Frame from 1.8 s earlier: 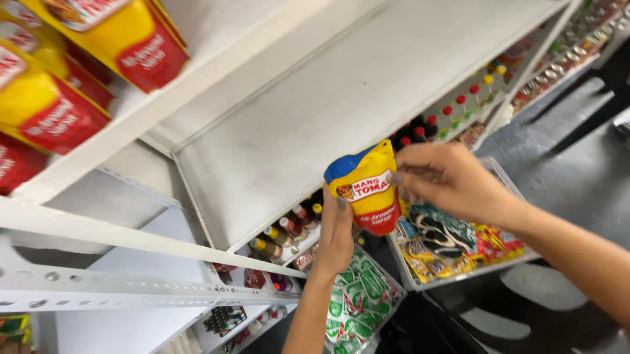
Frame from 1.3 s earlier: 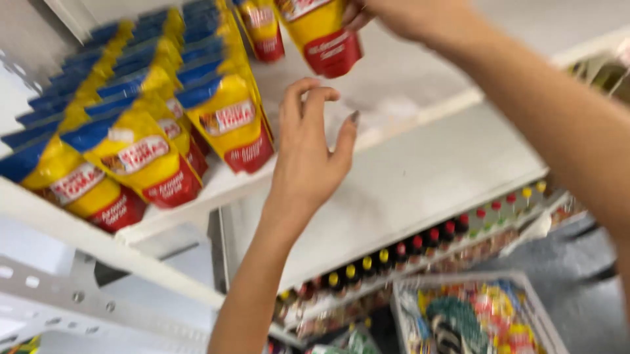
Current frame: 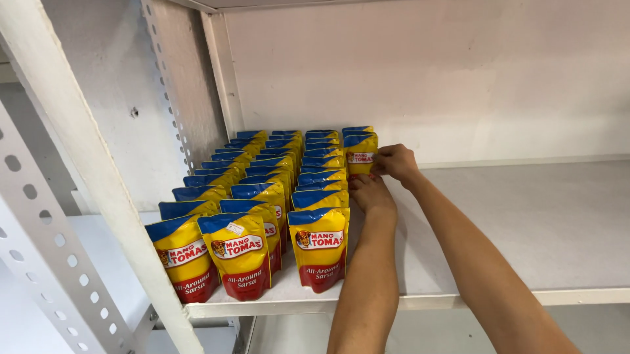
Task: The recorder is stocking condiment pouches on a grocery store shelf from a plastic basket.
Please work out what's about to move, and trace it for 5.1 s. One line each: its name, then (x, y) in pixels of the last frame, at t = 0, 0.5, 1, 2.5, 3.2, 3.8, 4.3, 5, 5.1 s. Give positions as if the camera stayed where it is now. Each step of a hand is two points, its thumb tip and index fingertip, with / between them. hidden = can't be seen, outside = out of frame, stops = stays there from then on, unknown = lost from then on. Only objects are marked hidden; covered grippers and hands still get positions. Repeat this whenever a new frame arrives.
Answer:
left hand: (382, 196)/(369, 174) (382, 199)/(366, 179) (381, 201)/(366, 179) (384, 208)/(368, 194) (384, 208)/(372, 197) (400, 181)/(397, 174) unknown
right hand: (376, 159)/(375, 159) (374, 177)/(376, 175) (371, 175)/(374, 176) (382, 182)/(389, 175) (382, 186)/(387, 188) (430, 133)/(414, 115) (583, 330)/(584, 347) outside outside

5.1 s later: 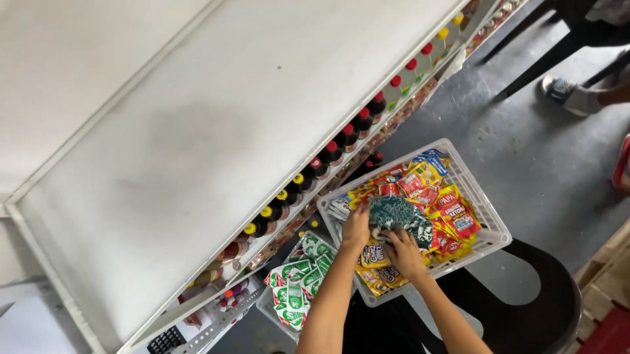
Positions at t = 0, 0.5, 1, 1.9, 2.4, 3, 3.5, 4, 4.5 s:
yellow Mang Tomas sauce pouch: hidden (391, 204) (364, 230) (188, 335) (188, 315) (265, 297) (322, 284) (282, 284) (271, 302)
dark green patterned cloth: (399, 220) (465, 274) (417, 238) (224, 304) (244, 310) (287, 293) (344, 231) (342, 286) (329, 297)
left hand: (365, 221)/(369, 206) (387, 194)/(377, 198) (347, 213)/(355, 210) (206, 348)/(174, 317) (193, 340)/(180, 301) (290, 282)/(308, 251) (336, 298)/(324, 263) (250, 294)/(242, 283) (264, 301)/(209, 298)
right hand: (386, 250)/(383, 231) (488, 258)/(470, 250) (434, 231)/(419, 226) (209, 308)/(186, 285) (269, 336)/(234, 331) (294, 305)/(257, 289) (337, 204)/(339, 206) (333, 282)/(323, 254) (351, 329)/(328, 324)

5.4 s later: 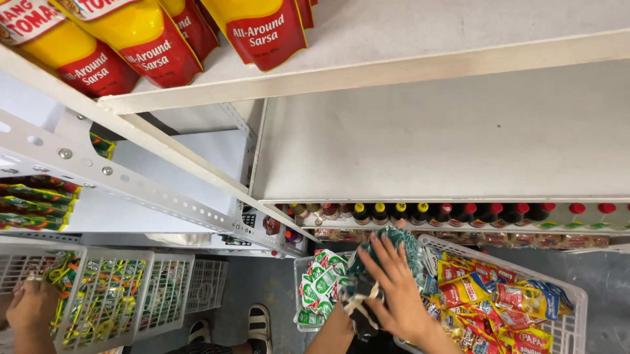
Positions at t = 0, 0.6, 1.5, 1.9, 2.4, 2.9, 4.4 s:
yellow Mang Tomas sauce pouch: (410, 253) (413, 255) (467, 260) (465, 217) outside outside outside
dark green patterned cloth: (382, 275) (399, 301) (442, 295) (477, 290) stops
left hand: (365, 244)/(396, 228) (398, 235)/(430, 201) (449, 244)/(466, 195) (438, 242)/(427, 195) outside outside outside
right hand: (364, 296)/(363, 247) (404, 323)/(390, 292) (450, 288)/(460, 266) (483, 226)/(476, 204) outside outside outside

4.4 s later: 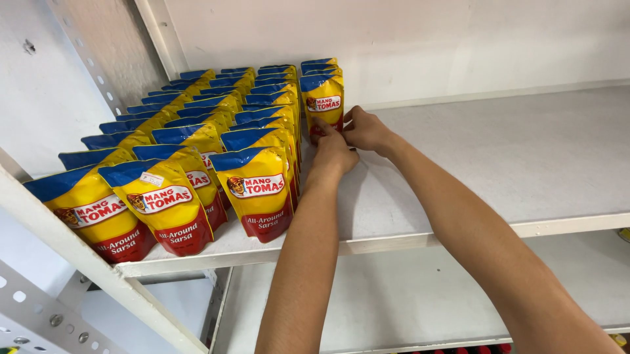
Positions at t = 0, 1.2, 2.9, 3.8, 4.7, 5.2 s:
yellow Mang Tomas sauce pouch: (324, 104) (322, 102) (370, 157) hidden hidden hidden
left hand: (352, 152)/(312, 115) (350, 152)/(313, 122) (452, 207)/(466, 184) outside outside outside
right hand: (337, 135)/(347, 121) (339, 131)/(351, 108) unknown

